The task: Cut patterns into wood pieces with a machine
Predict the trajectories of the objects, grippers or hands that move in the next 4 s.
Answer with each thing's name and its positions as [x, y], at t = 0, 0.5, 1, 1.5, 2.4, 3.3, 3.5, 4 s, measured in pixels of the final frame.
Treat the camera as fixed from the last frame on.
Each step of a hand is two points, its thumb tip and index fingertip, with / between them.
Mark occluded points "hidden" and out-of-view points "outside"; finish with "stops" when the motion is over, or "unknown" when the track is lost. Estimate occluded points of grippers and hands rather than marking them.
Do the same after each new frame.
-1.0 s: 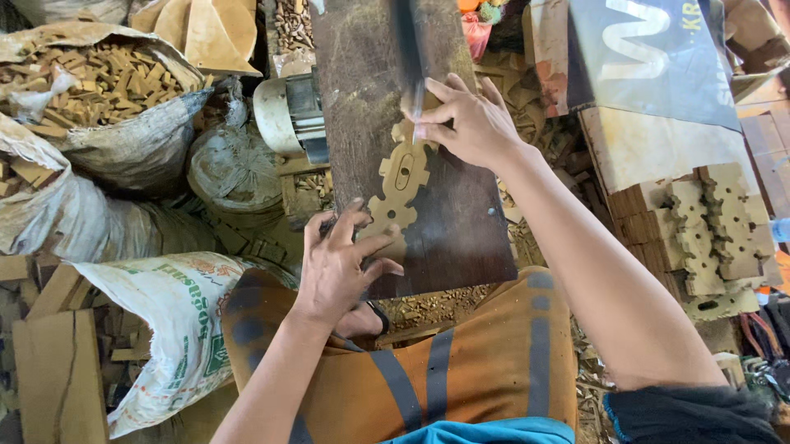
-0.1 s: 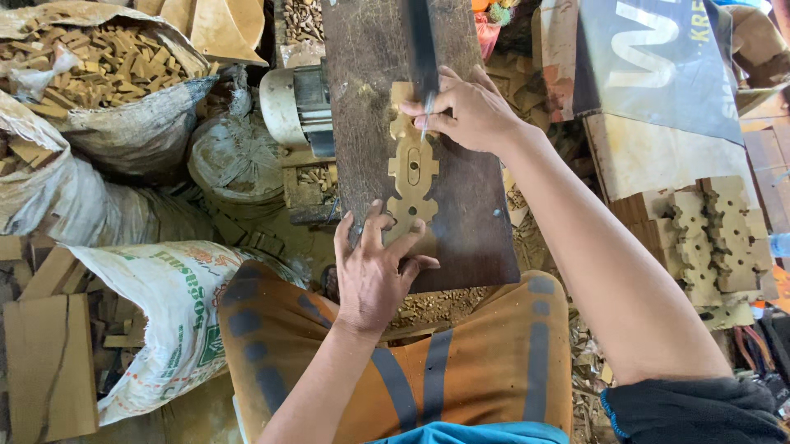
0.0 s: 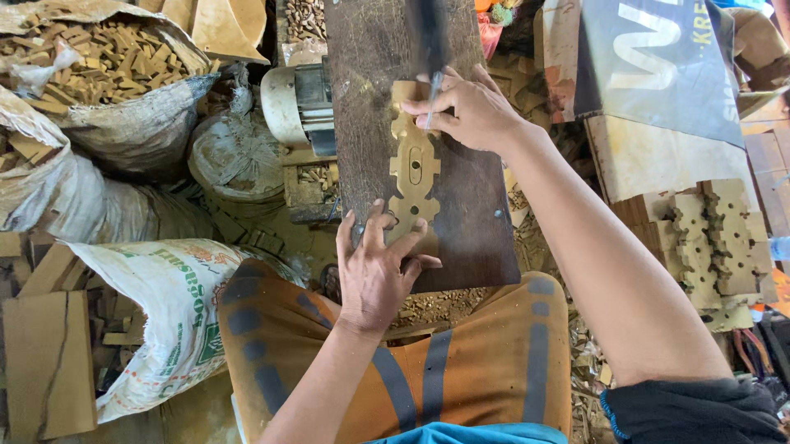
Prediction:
patterned wooden piece: [415, 170] [415, 167] [414, 165] [414, 163] [416, 160] stops
left hand: [439, 256]/[423, 226] [441, 254]/[426, 222] [441, 252]/[423, 221] [441, 248]/[426, 218] [443, 246]/[429, 217] [443, 242]/[427, 212] [440, 243]/[423, 213] [342, 256]/[351, 255]
right hand: [422, 121]/[404, 110] [418, 120]/[416, 121] [416, 116]/[399, 107] [417, 115]/[401, 109] [422, 113]/[406, 112] [414, 116]/[413, 115] [408, 119]/[412, 108] [406, 112]/[400, 93]

